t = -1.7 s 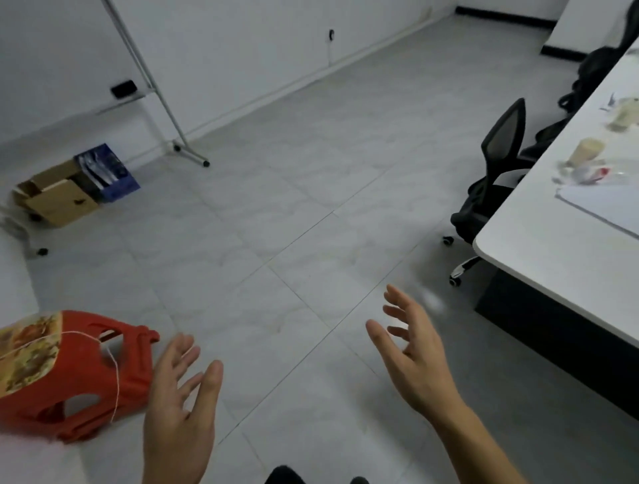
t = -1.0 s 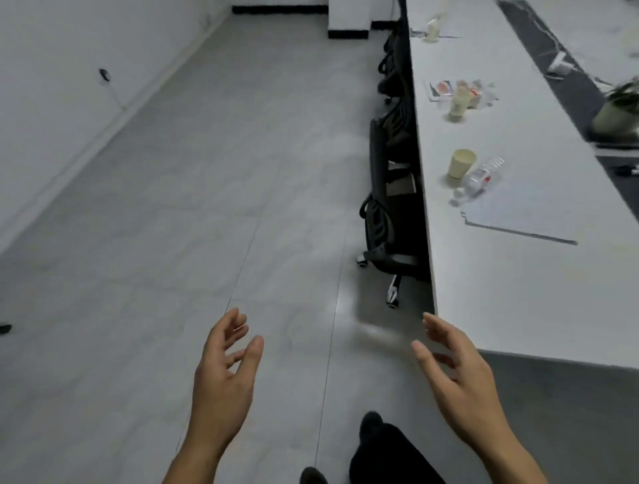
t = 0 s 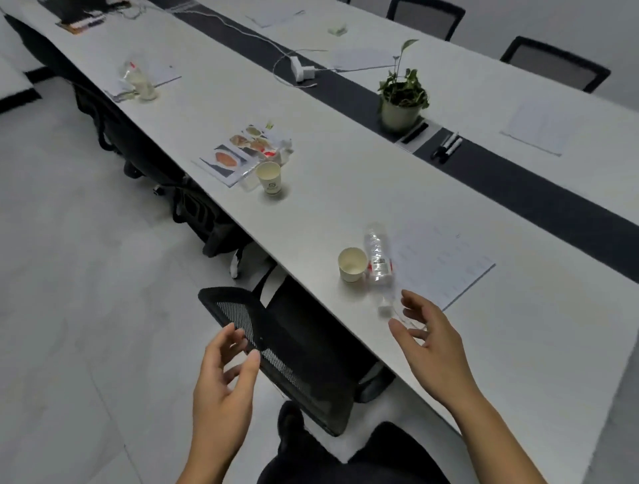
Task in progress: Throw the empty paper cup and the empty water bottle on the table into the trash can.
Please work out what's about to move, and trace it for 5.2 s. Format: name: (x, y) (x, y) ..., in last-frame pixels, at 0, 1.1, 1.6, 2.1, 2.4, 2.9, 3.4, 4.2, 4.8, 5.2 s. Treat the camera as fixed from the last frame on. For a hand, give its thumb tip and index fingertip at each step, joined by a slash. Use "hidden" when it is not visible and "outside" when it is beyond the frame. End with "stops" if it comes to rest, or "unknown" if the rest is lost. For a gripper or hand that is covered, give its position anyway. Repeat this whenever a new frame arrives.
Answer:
paper cup: (352, 264) (352, 260) (305, 236) (399, 323) outside outside hidden hidden outside outside
clear water bottle with red label: (378, 265) (399, 259) (444, 267) outside outside hidden hidden hidden outside outside
left hand: (254, 353)/(239, 324) (368, 265)/(343, 243) (320, 243)/(295, 213) (413, 354)/(404, 292) outside unknown
right hand: (394, 322)/(401, 292) (403, 279)/(432, 260) (463, 263)/(488, 253) outside unknown

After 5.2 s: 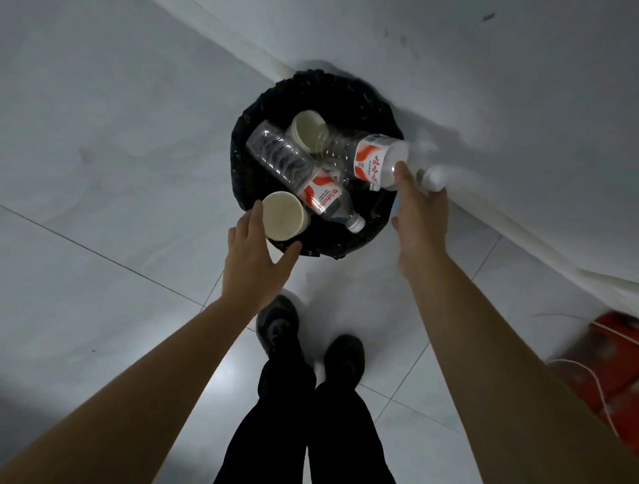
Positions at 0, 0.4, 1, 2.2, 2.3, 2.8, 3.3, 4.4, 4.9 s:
left hand: (300, 244)/(259, 201) (191, 267)/(168, 222) unknown
right hand: (396, 164)/(415, 167) (433, 217)/(443, 174) unknown

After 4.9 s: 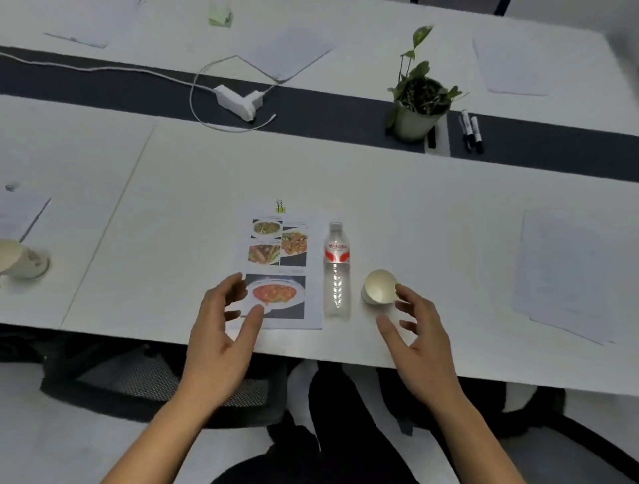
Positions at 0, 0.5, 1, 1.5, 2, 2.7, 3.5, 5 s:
paper cup: (379, 287) (381, 289) (404, 256) outside outside outside outside outside
clear water bottle with red label: (336, 269) (337, 260) (299, 221) (396, 370) outside outside outside outside
left hand: (260, 306)/(243, 272) (351, 281)/(320, 261) (315, 258)/(283, 218) (407, 445)/(387, 368) outside outside outside outside
right hand: (381, 318)/(395, 286) (367, 295)/(396, 263) (384, 263)/(428, 232) outside outside outside outside outside

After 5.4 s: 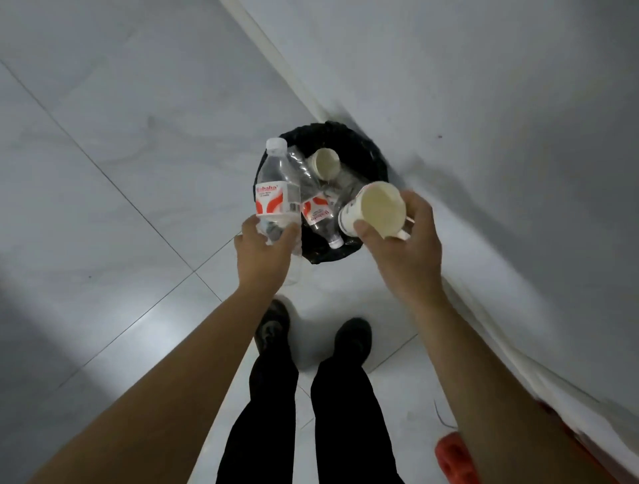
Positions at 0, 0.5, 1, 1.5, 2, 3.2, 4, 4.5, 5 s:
paper cup: (374, 211) (330, 155) (330, 155) (330, 155) (330, 155) hidden hidden hidden hidden
clear water bottle with red label: (279, 208) (294, 211) (323, 210) (323, 210) (323, 210) hidden hidden hidden hidden
left hand: (294, 224)/(259, 214) (309, 227)/(289, 225) (316, 224)/(287, 208) unknown
right hand: (354, 224)/(395, 192) (353, 179)/(371, 163) (374, 236)/(391, 214) outside/(478, 372) unknown

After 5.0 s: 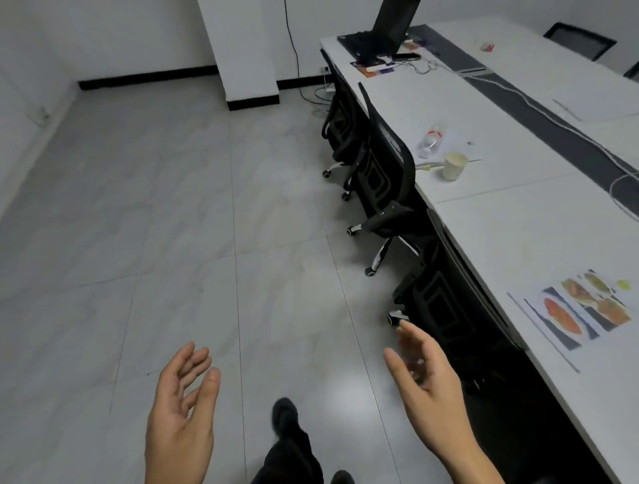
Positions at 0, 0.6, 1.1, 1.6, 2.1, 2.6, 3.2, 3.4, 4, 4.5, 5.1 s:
paper cup: (453, 166) (453, 166) (453, 166) (453, 166) (471, 131) (428, 132) (349, 200) (342, 249) outside hidden hidden
clear water bottle with red label: (431, 141) (431, 141) (431, 141) (434, 139) (456, 89) (442, 98) (434, 152) (437, 177) outside hidden hidden
left hand: (215, 374)/(198, 346) (309, 113)/(306, 102) (414, 79)/(421, 63) (418, 141)/(445, 141) (457, 88)/(469, 81) (459, 89)/(472, 98) (450, 142)/(477, 161) (455, 169)/(493, 187) outside unknown
right hand: (388, 356)/(398, 324) (397, 148)/(411, 139) (450, 120)/(465, 120) (443, 143)/(476, 158) (466, 114)/(488, 125) (424, 112)/(439, 136) (353, 181)/(345, 211) (346, 227)/(337, 269) outside unknown

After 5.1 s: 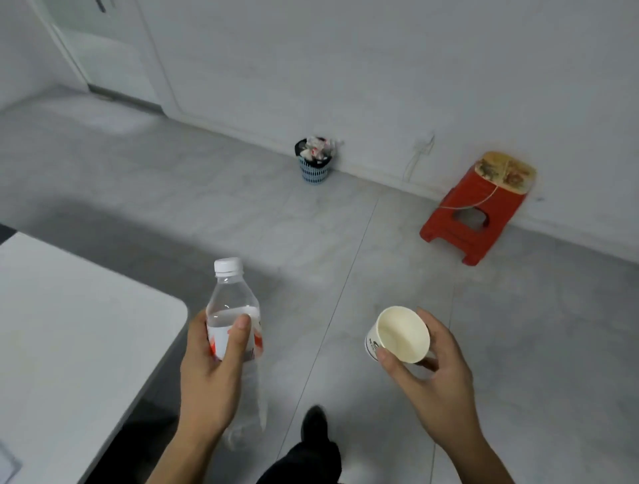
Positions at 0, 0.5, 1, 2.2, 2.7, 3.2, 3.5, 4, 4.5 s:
paper cup: (398, 335) (398, 158) (358, 51) (324, 81) (302, 141) stops
clear water bottle with red label: (237, 349) (309, 131) (296, 51) (298, 61) (285, 108) (298, 126) (310, 140) (311, 133) (311, 133)
left hand: (238, 324)/(234, 313) (317, 116)/(299, 118) (297, 45)/(284, 54) (296, 58)/(288, 72) (282, 109)/(278, 117) (297, 125)/(292, 131) (313, 138)/(306, 143) (302, 130)/(298, 134) (268, 35)/(259, 37)
right hand: (383, 360)/(412, 314) (386, 166)/(409, 154) (351, 56)/(364, 54) (319, 85)/(327, 83) (299, 145)/(305, 141) (317, 140)/(322, 136) (328, 147)/(329, 144) (325, 133)/(327, 134) (308, 33)/(306, 35)

